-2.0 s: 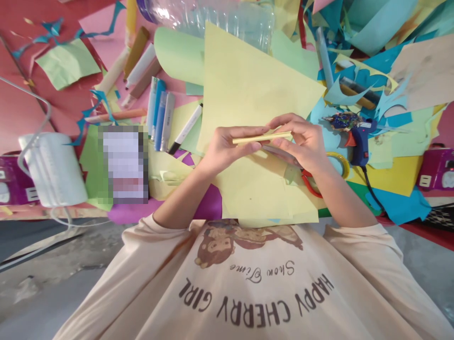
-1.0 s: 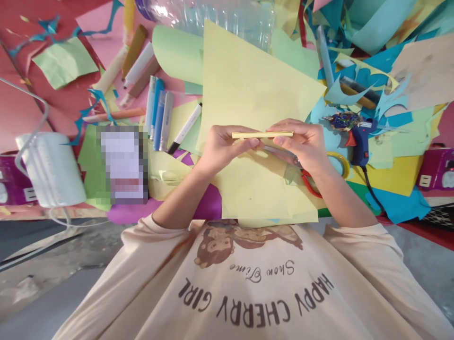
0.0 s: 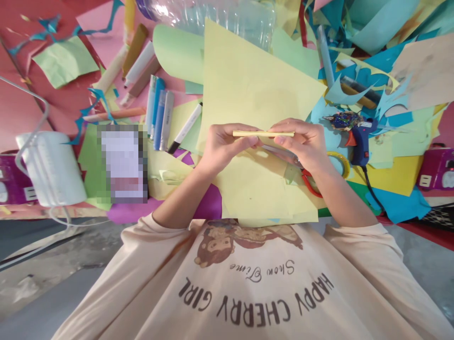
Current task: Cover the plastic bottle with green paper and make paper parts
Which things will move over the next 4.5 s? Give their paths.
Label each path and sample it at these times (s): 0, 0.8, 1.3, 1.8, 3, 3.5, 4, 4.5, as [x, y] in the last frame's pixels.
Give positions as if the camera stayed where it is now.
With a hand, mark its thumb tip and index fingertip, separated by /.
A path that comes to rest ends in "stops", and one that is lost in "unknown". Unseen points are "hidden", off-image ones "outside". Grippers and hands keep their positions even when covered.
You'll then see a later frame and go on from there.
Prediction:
left hand: [260, 138]/[260, 136] [254, 132]/[255, 135] [253, 131]/[254, 135] [261, 138]/[263, 130] stops

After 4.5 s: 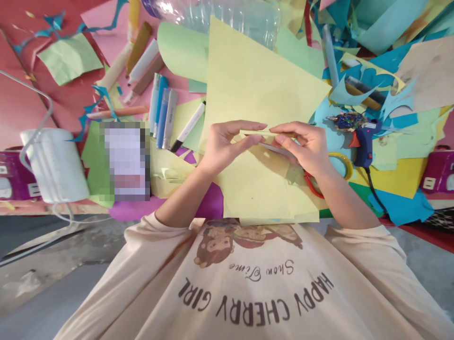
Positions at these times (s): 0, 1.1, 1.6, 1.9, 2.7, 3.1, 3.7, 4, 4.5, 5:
small yellow paper rectangle: hidden [232, 165] [232, 165] [232, 165] [233, 167] [235, 166] [257, 167] [269, 156] [267, 149] [265, 152]
left hand: [262, 137]/[264, 128] [231, 137]/[235, 135] [227, 149]/[229, 141] [226, 149]/[229, 139] [225, 150]/[226, 147] [226, 149]/[226, 148] [243, 148]/[245, 150] [263, 131]/[261, 132] [261, 129]/[266, 125] [255, 127]/[264, 124]
right hand: [277, 137]/[268, 134] [280, 130]/[279, 133] [293, 116]/[295, 140] [286, 121]/[288, 139] [279, 127]/[283, 143] [278, 130]/[280, 143] [285, 130]/[278, 139] [275, 133]/[276, 133] [280, 127]/[278, 127] [283, 126]/[274, 124]

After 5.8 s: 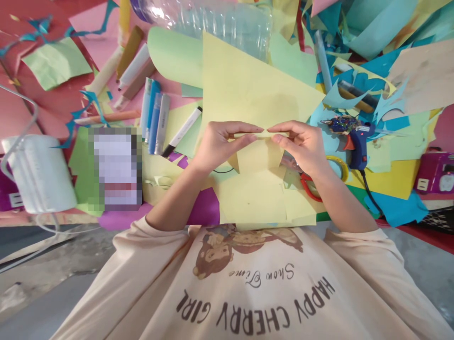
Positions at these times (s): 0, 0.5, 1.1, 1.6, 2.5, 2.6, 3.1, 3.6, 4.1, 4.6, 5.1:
left hand: [259, 136]/[261, 132] [257, 139]/[259, 139] [253, 133]/[257, 130] [248, 125]/[251, 122] [253, 132]/[257, 130] [253, 134]/[258, 131] [259, 136]/[259, 133] [258, 138]/[259, 132] [257, 135]/[259, 135] [254, 136]/[259, 134] [256, 139]/[260, 133]
right hand: [272, 137]/[267, 133] [269, 140]/[264, 140] [274, 135]/[272, 134] [280, 128]/[278, 127] [277, 134]/[272, 133] [276, 134]/[274, 134] [273, 137]/[269, 137] [270, 140]/[267, 141] [272, 137]/[267, 138] [270, 140]/[267, 137] [269, 140]/[268, 136]

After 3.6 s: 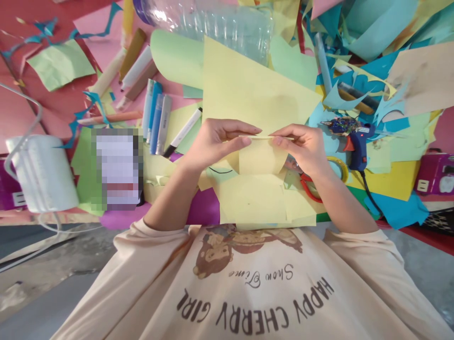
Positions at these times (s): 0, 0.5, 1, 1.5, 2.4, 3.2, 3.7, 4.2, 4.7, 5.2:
left hand: [258, 139]/[259, 133] [257, 136]/[259, 136] [255, 137]/[260, 135] [257, 140]/[260, 134] [252, 134]/[251, 136] [254, 131]/[253, 135] [253, 134]/[259, 132] [261, 139]/[263, 137] stops
right hand: [270, 141]/[267, 142] [272, 138]/[267, 139] [270, 141]/[268, 138] [270, 141]/[269, 137] [269, 139]/[269, 136] [275, 134]/[278, 137] [273, 137]/[269, 135] [269, 141]/[267, 137] stops

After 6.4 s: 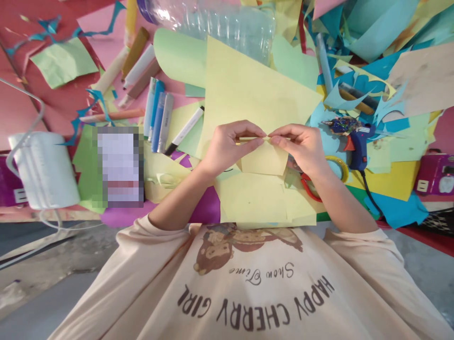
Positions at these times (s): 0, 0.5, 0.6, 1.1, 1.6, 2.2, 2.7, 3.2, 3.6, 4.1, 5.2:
small yellow paper rectangle: [264, 156] [263, 156] [263, 156] [263, 154] [265, 155] [265, 154] [266, 151] [271, 149] [275, 155] [277, 160] [282, 145]
left hand: [263, 141]/[264, 137] [264, 138]/[265, 137] [265, 139]/[265, 137] [266, 140]/[264, 137] [261, 138]/[262, 128] [260, 139]/[262, 127] [259, 137]/[261, 125] [264, 144]/[265, 133] [270, 173]/[282, 127] [270, 191]/[287, 126] [273, 175]/[281, 124]
right hand: [269, 139]/[268, 140] [269, 140]/[269, 139] [269, 140]/[269, 140] [268, 141]/[272, 148] [267, 141]/[272, 146] [269, 137]/[270, 146] [268, 138]/[272, 141] [274, 132]/[280, 140] [269, 140]/[275, 147] [270, 148]/[269, 146] [263, 146]/[268, 135]

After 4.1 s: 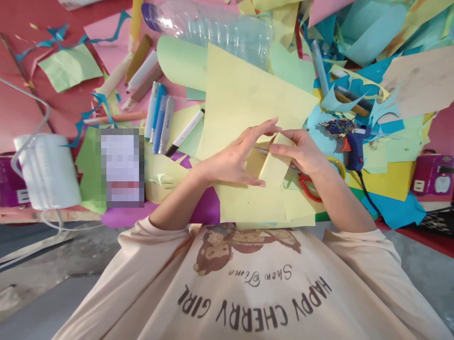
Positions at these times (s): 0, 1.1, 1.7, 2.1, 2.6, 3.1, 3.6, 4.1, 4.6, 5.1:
small yellow paper rectangle: [275, 161] [280, 146] [278, 147] [276, 141] [278, 145] [276, 146] [274, 141] [274, 143] [273, 145] [270, 145]
left hand: [269, 191]/[285, 127] [271, 176]/[279, 126] [271, 179]/[275, 117] [269, 175]/[267, 113] [268, 169]/[276, 123] [272, 181]/[269, 110] [269, 166]/[269, 108] [269, 174]/[270, 112] [269, 174]/[274, 117] [270, 181]/[273, 115]
right hand: [268, 149]/[268, 147] [262, 147]/[266, 137] [265, 148]/[263, 149] [268, 138]/[277, 154] [262, 148]/[269, 152] [265, 147]/[262, 153] [267, 138]/[279, 155] [268, 137]/[281, 155] [260, 148]/[273, 156] [262, 146]/[259, 156]

